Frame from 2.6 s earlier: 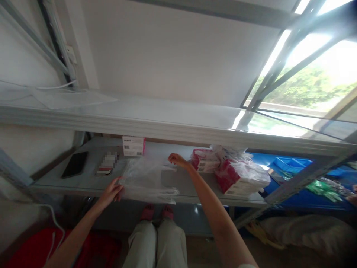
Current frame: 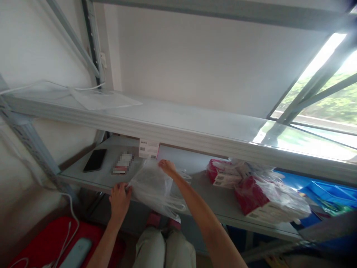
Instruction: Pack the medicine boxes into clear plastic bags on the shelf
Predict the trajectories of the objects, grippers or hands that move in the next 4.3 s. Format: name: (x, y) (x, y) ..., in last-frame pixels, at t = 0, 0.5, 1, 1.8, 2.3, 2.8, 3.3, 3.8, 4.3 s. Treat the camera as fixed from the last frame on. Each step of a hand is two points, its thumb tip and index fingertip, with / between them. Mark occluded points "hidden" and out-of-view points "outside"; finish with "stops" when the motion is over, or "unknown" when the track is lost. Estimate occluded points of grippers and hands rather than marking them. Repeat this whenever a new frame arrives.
flat clear plastic bag: (152, 187) (151, 188) (157, 183) (151, 180) (148, 180) (147, 182) (146, 182) (149, 181) (150, 180)
left hand: (130, 186)/(128, 186) (131, 190)/(121, 187) (158, 194)/(156, 196) (152, 193)/(149, 194) (150, 191)/(143, 192) (143, 191)/(131, 185) (162, 202)/(168, 211) (182, 197)/(188, 209) unknown
right hand: (159, 164)/(159, 164) (158, 166)/(158, 166) (160, 163)/(158, 162) (154, 162)/(152, 159) (156, 162)/(152, 160) (156, 162)/(153, 159) (155, 163)/(156, 160) (153, 165)/(155, 161) (166, 200)/(166, 178)

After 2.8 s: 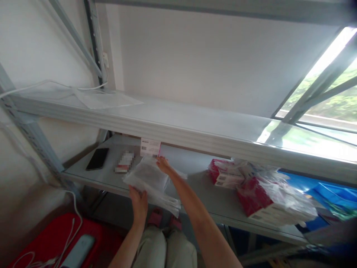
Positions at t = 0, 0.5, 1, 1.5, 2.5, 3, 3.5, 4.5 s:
flat clear plastic bag: (148, 181) (147, 181) (150, 180) (151, 179) (161, 178) (155, 178) stops
left hand: (144, 189)/(132, 183) (163, 201)/(169, 210) (184, 196)/(189, 209) unknown
right hand: (158, 161)/(155, 159) (156, 162)/(157, 159) (155, 164)/(156, 160) (167, 199)/(167, 177) (171, 199)/(171, 178) (156, 171)/(160, 164) (164, 171)/(171, 164) (164, 179)/(165, 168)

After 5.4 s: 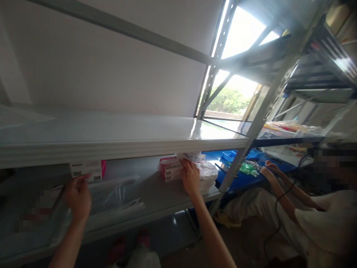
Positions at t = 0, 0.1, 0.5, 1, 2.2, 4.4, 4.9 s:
crumpled clear plastic bag: (204, 170) (200, 170) (202, 172) (201, 171) (148, 184) (148, 189) (148, 191)
pink and white medicine box: (201, 175) (198, 176) (201, 178) (201, 177) (149, 188) stops
right hand: (184, 167)/(180, 161) (199, 163)/(195, 158) (206, 168)/(201, 164) (203, 163)/(198, 164) (153, 171)/(151, 170) (154, 189)/(153, 177) (157, 194)/(153, 181)

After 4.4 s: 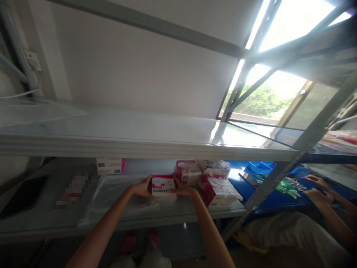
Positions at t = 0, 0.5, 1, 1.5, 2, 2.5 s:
pink and white medicine box: (163, 186) (163, 186) (164, 186) (168, 182) (165, 180) (154, 175)
left hand: (153, 200)/(157, 176) (152, 202)/(156, 175) (154, 199)/(156, 173) (161, 195)/(157, 168) (159, 183)/(156, 168) (148, 179)/(144, 164)

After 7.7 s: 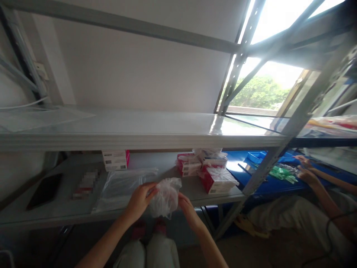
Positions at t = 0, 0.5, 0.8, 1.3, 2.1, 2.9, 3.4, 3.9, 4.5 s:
crumpled clear plastic bag: (166, 197) (162, 207) (161, 206) (162, 220) (160, 201) (152, 201) (149, 203) (148, 197) (149, 198)
left hand: (159, 190)/(161, 187) (143, 192)/(150, 192) (142, 205)/(150, 190) (136, 206)/(139, 215) (133, 194)/(130, 196) (127, 187)/(126, 188) (122, 183)/(119, 185) (127, 177)/(125, 174) (142, 166)/(141, 160)
right hand: (178, 197)/(170, 195) (182, 189)/(179, 190) (179, 190)/(179, 192) (181, 187)/(182, 188) (194, 177)/(194, 173) (185, 181)/(187, 182) (188, 177)/(188, 181) (181, 173)/(182, 175) (146, 171)/(143, 170)

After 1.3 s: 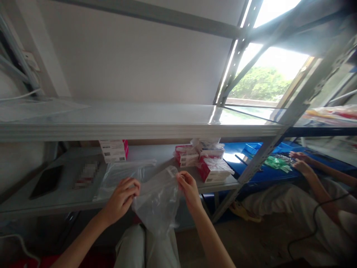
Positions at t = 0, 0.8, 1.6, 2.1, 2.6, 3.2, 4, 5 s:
crumpled clear plastic bag: (158, 204) (157, 188) (150, 189) (146, 190) (146, 185) (146, 185) (157, 181) (151, 176)
left hand: (134, 193)/(137, 200) (131, 182)/(128, 185) (125, 176)/(125, 177) (120, 172)/(117, 174) (125, 166)/(123, 164) (138, 155)/(138, 151) (140, 185)/(140, 187) (141, 173)/(143, 175)
right hand: (177, 175)/(178, 176) (191, 166)/(191, 162) (182, 170)/(183, 171) (184, 166)/(185, 170) (177, 162)/(179, 165) (142, 160)/(140, 160) (156, 152)/(157, 154) (160, 185)/(160, 184)

